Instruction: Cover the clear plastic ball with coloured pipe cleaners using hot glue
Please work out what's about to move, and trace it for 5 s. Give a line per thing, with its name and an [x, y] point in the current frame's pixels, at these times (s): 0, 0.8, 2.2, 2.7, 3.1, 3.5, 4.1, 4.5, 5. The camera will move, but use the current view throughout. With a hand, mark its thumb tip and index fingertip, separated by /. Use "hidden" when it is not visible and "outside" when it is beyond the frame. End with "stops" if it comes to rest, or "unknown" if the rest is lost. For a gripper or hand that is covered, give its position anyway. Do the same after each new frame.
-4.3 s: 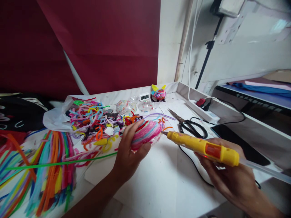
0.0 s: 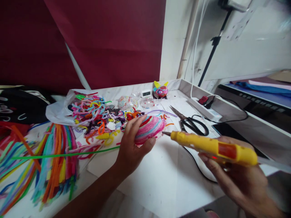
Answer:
clear plastic ball covered with pipe cleaners: [149, 129] [138, 129] [133, 135] [136, 135] [137, 136] [136, 137] [136, 137] [136, 138] [136, 140]
yellow hot glue gun: [213, 148] [171, 153] stops
orange pipe cleaner: [168, 125] [168, 125] [160, 132] [159, 136] [158, 137] [157, 136] [154, 136] [152, 137] [151, 141]
left hand: [153, 137]/[146, 117] [141, 135]/[133, 117] [138, 140]/[132, 124] [140, 143]/[134, 125] [140, 144]/[135, 126] [141, 144]/[135, 127] [141, 143]/[134, 127] [139, 143]/[135, 128] [138, 147]/[135, 129]
right hand: [204, 160]/[210, 145] [180, 150]/[178, 146] [173, 135]/[170, 134] [170, 137]/[167, 137] [169, 137]/[167, 137] [168, 136]/[166, 136] [164, 135]/[163, 136] [161, 136]/[160, 137] [157, 138]/[159, 139]

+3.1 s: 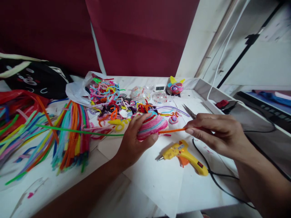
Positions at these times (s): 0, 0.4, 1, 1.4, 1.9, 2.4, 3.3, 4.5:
clear plastic ball covered with pipe cleaners: [152, 126] [151, 127] [151, 127] [150, 127] [151, 129] [154, 131] [159, 136] [157, 133]
orange pipe cleaner: [176, 130] [174, 129] [171, 129] [168, 130] [166, 133] [165, 138] [168, 145] [160, 142]
left hand: [155, 134]/[151, 116] [156, 134]/[151, 116] [156, 133]/[150, 117] [154, 133]/[150, 118] [152, 137]/[151, 118] [152, 140]/[152, 119] [158, 148]/[155, 120] [149, 148]/[151, 118]
right hand: [188, 132]/[187, 132] [187, 131]/[185, 131] [183, 130]/[181, 130] [179, 130]/[177, 131] [174, 131]/[174, 133] [175, 138]/[177, 136] [185, 148]/[186, 141] [179, 138]/[181, 135]

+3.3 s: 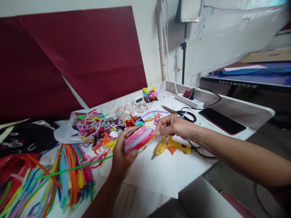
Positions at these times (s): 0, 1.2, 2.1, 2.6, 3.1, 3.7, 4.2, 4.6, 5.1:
clear plastic ball covered with pipe cleaners: [139, 139] [134, 137] [136, 132] [142, 121] [145, 123] [148, 123] [152, 120] [155, 120] [156, 119]
orange pipe cleaner: [147, 142] [139, 143] [140, 133] [142, 120] [145, 122] [150, 125] [153, 125] [156, 125] [157, 125]
left hand: [139, 147]/[134, 129] [131, 150]/[128, 129] [123, 144]/[126, 125] [131, 129]/[133, 113] [134, 131]/[137, 115] [138, 132]/[142, 115] [141, 131]/[137, 120] [145, 130]/[139, 128] [145, 129]/[139, 130]
right hand: [156, 139]/[158, 134] [148, 134]/[153, 131] [149, 128]/[154, 125] [155, 116]/[154, 113] [157, 119]/[149, 119] [161, 120]/[152, 117] [165, 121]/[157, 114] [169, 121]/[161, 111] [169, 120]/[162, 110]

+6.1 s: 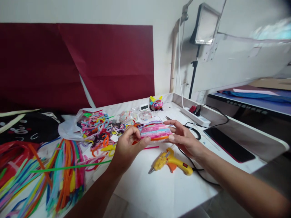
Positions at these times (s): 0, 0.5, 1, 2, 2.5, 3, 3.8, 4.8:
clear plastic ball covered with pipe cleaners: [155, 131] [153, 129] [149, 131] [150, 136] [151, 137] [149, 136] [144, 136] [139, 139]
yellow hot glue gun: [170, 159] [170, 159] [170, 159] [170, 159] [170, 159] [170, 159] [169, 159] [176, 136]
orange pipe cleaner: [157, 138] [155, 135] [151, 137] [153, 141] [154, 143] [153, 140] [145, 127] [140, 127]
left hand: [149, 137]/[138, 139] [145, 134]/[144, 121] [147, 136]/[144, 122] [150, 137]/[147, 126] [153, 140]/[147, 129] [150, 139]/[147, 127] [137, 129]/[137, 123] [132, 132]/[134, 127]
right hand: [169, 138]/[166, 124] [165, 136]/[165, 122] [157, 138]/[161, 124] [157, 140]/[158, 132] [157, 143]/[158, 133] [160, 140]/[158, 130] [179, 167]/[180, 166] [186, 148]/[180, 142]

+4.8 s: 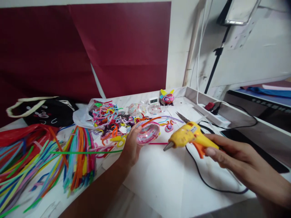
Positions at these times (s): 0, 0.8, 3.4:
yellow hot glue gun: [191, 135] [196, 139] [192, 143]
orange pipe cleaner: [149, 121] [156, 126] [158, 129]
left hand: [141, 126]/[143, 120] [147, 129]/[145, 121] [148, 131]/[146, 123]
right hand: [204, 151]/[195, 142] [190, 151]/[195, 142] [192, 156]/[191, 147]

